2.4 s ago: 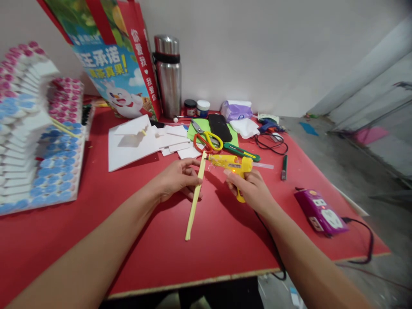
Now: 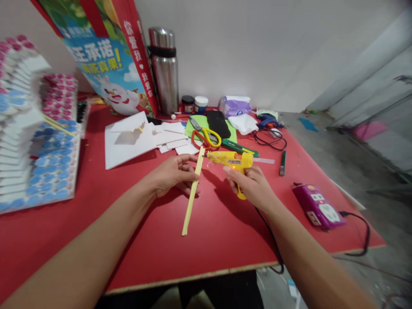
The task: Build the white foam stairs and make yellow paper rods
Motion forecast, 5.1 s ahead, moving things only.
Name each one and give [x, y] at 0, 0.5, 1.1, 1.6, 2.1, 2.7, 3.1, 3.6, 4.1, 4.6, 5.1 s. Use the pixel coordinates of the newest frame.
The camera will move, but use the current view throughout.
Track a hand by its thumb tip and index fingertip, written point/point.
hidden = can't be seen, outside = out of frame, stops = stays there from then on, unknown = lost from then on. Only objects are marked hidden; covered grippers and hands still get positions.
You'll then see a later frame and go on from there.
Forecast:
yellow hot glue gun: [236, 162] [233, 165] [236, 162] [233, 166] [232, 168] [235, 168] [233, 176] [233, 172] [236, 170] [236, 179] [234, 189]
left hand: [203, 179]/[200, 163] [200, 177]/[199, 162] [200, 179]/[199, 164] [200, 178]/[199, 163] [200, 176]/[202, 162] [203, 178]/[203, 158] [203, 178]/[202, 157] [203, 179]/[201, 164] [201, 177]/[196, 171] [200, 176]/[194, 170] [199, 176]/[193, 169]
right hand: [223, 167]/[237, 190] [221, 171]/[236, 193] [225, 167]/[238, 190] [221, 172]/[236, 194] [220, 173]/[236, 196] [222, 175]/[241, 195] [221, 186]/[237, 201] [221, 180]/[237, 197] [224, 178]/[241, 195] [222, 187]/[240, 208] [220, 200]/[241, 221]

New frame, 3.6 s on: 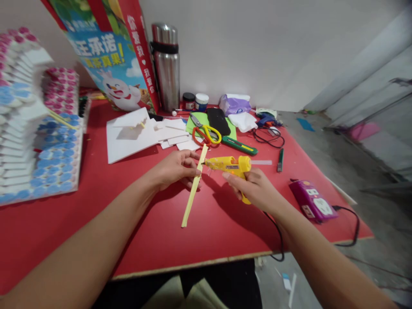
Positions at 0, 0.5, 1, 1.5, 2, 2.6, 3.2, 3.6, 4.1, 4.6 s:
yellow rolled paper rod: [194, 185] [195, 183] [194, 183] [195, 182] [195, 185] [195, 185] [195, 185] [195, 185] [195, 183] [179, 161]
yellow hot glue gun: [234, 167] [236, 165] [236, 173] [234, 182] [238, 166] [239, 169] [241, 168] [240, 169] [236, 177] [219, 136]
left hand: [204, 174]/[202, 160] [203, 172]/[197, 166] [201, 170]/[195, 165] [201, 171]/[195, 164] [201, 173]/[196, 167] [203, 174]/[196, 167] [202, 173]/[196, 167] [202, 173]/[196, 167] [202, 171]/[195, 165] [184, 149]/[176, 144]
right hand: [222, 174]/[237, 191] [225, 172]/[240, 189] [223, 181]/[239, 200] [221, 192]/[240, 213] [225, 175]/[241, 196] [226, 177]/[237, 196] [226, 175]/[232, 193] [226, 177]/[234, 195] [223, 184]/[232, 200] [208, 140]/[216, 163]

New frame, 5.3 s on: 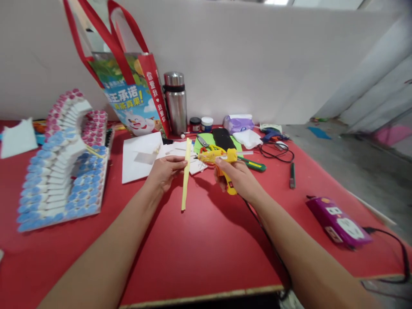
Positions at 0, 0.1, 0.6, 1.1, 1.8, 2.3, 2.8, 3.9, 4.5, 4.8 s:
yellow hot glue gun: [222, 160] [222, 159] [220, 162] [217, 164] [219, 163] [218, 165] [215, 170] [216, 170] [214, 174] [218, 176]
right hand: [215, 158]/[218, 179] [214, 158]/[217, 178] [211, 162]/[216, 181] [209, 166]/[216, 185] [211, 163]/[217, 183] [210, 166]/[218, 185] [206, 172]/[216, 189] [206, 172]/[219, 190] [205, 179]/[219, 197] [209, 178]/[221, 198]

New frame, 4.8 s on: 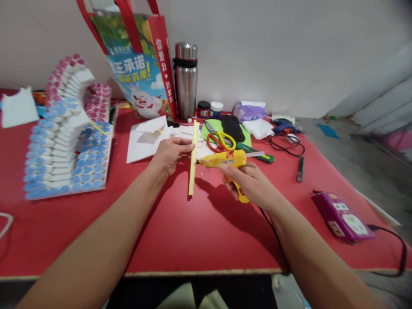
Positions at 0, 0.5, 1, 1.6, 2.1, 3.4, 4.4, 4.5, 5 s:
yellow hot glue gun: [229, 162] [227, 164] [227, 168] [231, 164] [227, 169] [225, 174] [226, 172] [226, 172] [228, 169]
right hand: [219, 163]/[229, 185] [217, 167]/[229, 191] [217, 171]/[230, 194] [221, 166]/[233, 191] [218, 172]/[231, 194] [216, 177]/[231, 199] [218, 176]/[231, 197] [217, 176]/[231, 198] [219, 173]/[233, 196]

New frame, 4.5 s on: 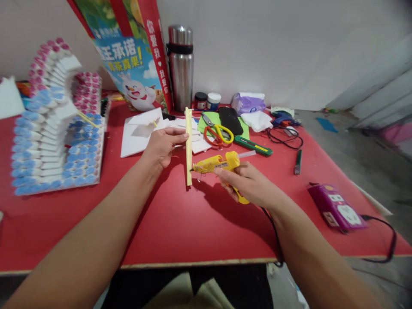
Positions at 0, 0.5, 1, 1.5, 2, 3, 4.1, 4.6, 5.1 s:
yellow hot glue gun: [223, 164] [226, 161] [223, 166] [227, 161] [225, 165] [227, 165] [227, 164] [224, 171] [286, 156]
right hand: [214, 169]/[228, 190] [216, 165]/[230, 188] [214, 172]/[232, 194] [218, 166]/[231, 189] [215, 170]/[232, 193] [216, 171]/[234, 193] [218, 170]/[235, 193] [217, 177]/[233, 196] [271, 156]/[267, 172]

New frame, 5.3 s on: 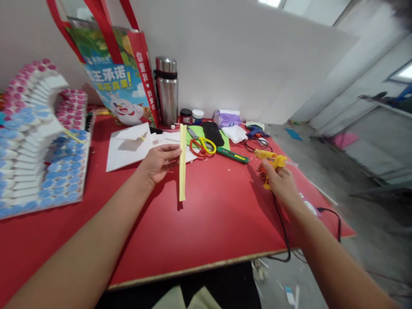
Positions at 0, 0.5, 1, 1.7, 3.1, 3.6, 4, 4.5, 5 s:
yellow rolled paper rod: [182, 162] [182, 164] [182, 163] [186, 164] [198, 173] [199, 176] [199, 178] [197, 184] [197, 183]
yellow hot glue gun: [272, 161] [252, 169] [265, 169] [258, 169] stops
left hand: [184, 151]/[180, 147] [185, 153]/[180, 148] [185, 152]/[180, 147] [188, 154]/[184, 149] [201, 163]/[196, 162] [202, 166]/[196, 163] [201, 161]/[197, 162] [194, 157]/[188, 157] [193, 157]/[190, 152]
right hand: [262, 160]/[259, 171] [244, 170]/[249, 181] [256, 170]/[256, 178] [262, 182]/[265, 181] [198, 182]/[198, 183] [195, 178]/[198, 181] [197, 179]/[199, 183] [196, 184]/[198, 190] [195, 184]/[196, 187]

